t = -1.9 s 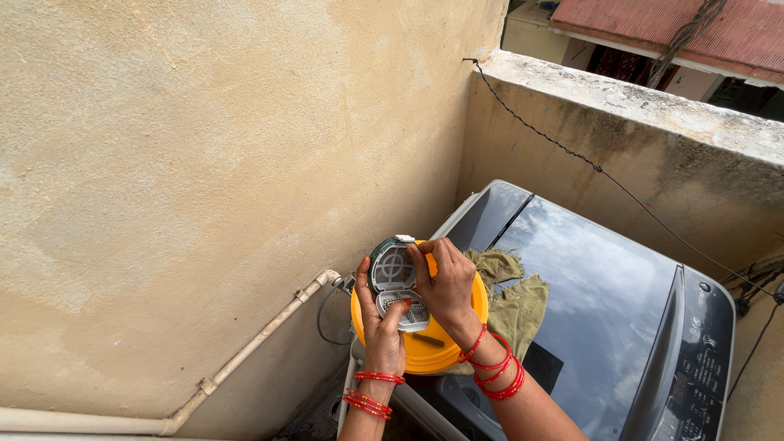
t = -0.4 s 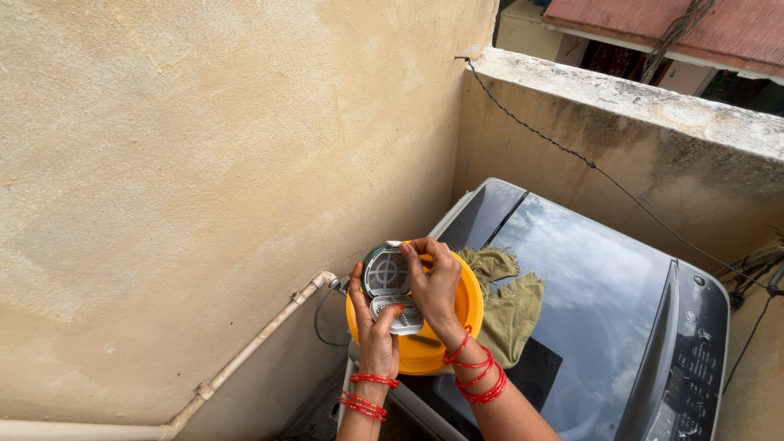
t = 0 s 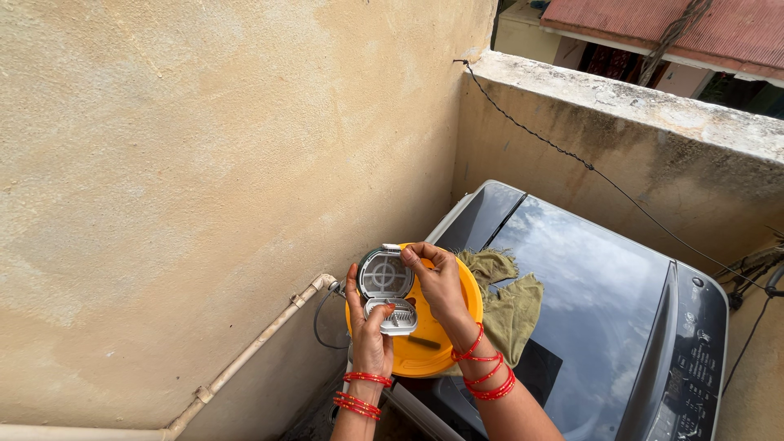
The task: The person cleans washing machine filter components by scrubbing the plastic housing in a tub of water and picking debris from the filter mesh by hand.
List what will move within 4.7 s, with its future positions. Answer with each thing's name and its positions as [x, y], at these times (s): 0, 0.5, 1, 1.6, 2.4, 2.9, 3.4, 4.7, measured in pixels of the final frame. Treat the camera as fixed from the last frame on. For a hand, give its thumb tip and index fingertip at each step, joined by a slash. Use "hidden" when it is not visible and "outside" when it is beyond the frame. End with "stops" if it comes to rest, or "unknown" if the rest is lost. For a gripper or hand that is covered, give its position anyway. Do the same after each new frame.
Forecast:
grey and teal hinged lint filter: [387, 290] [383, 290] [406, 306] [403, 298] [407, 283] [389, 284] [399, 288] [412, 297]
left hand: [388, 307]/[354, 264] [381, 301]/[349, 261] [395, 291]/[396, 275] [393, 295]/[395, 272] [416, 309]/[440, 292] [379, 288]/[365, 259] [395, 294]/[364, 251] [410, 302]/[386, 261]
right hand: [403, 253]/[399, 256] [409, 253]/[411, 256] [444, 294]/[448, 288] [445, 300]/[451, 293] [448, 279]/[456, 277] [435, 247]/[433, 257] [419, 254]/[425, 255] [423, 254]/[434, 260]

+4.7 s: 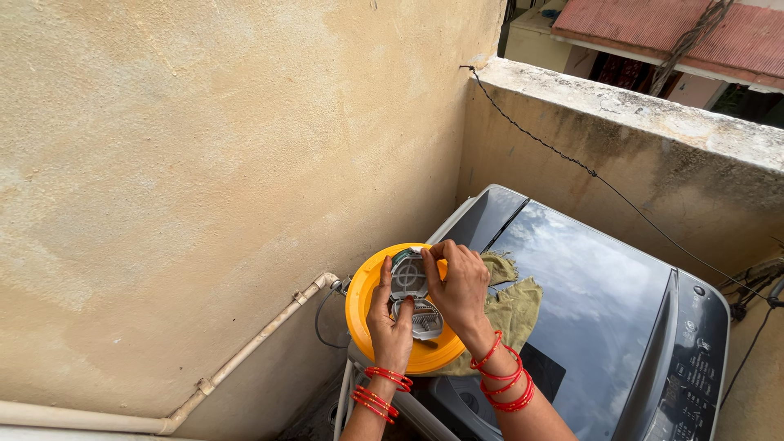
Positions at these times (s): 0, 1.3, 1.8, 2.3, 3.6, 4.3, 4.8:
right hand: [425, 252]/[436, 258] [434, 253]/[437, 260] [431, 253]/[437, 259] [432, 253]/[435, 258] [424, 255]/[429, 259] [417, 268]/[420, 262] [420, 262]/[422, 263]

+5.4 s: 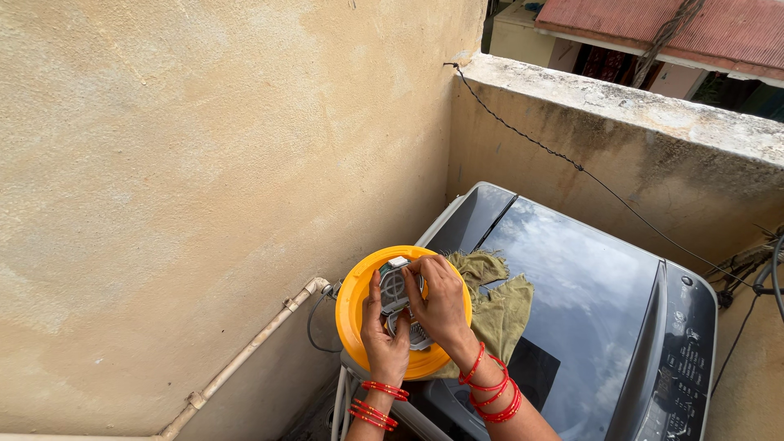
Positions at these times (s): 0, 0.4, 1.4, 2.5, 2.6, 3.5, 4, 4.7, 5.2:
right hand: [404, 273]/[412, 271] [407, 271]/[412, 269] [415, 265]/[414, 268] [406, 274]/[415, 275] [405, 275]/[413, 274] [407, 272]/[414, 270] [421, 262]/[419, 267] [412, 280]/[419, 278] [404, 277]/[411, 275]

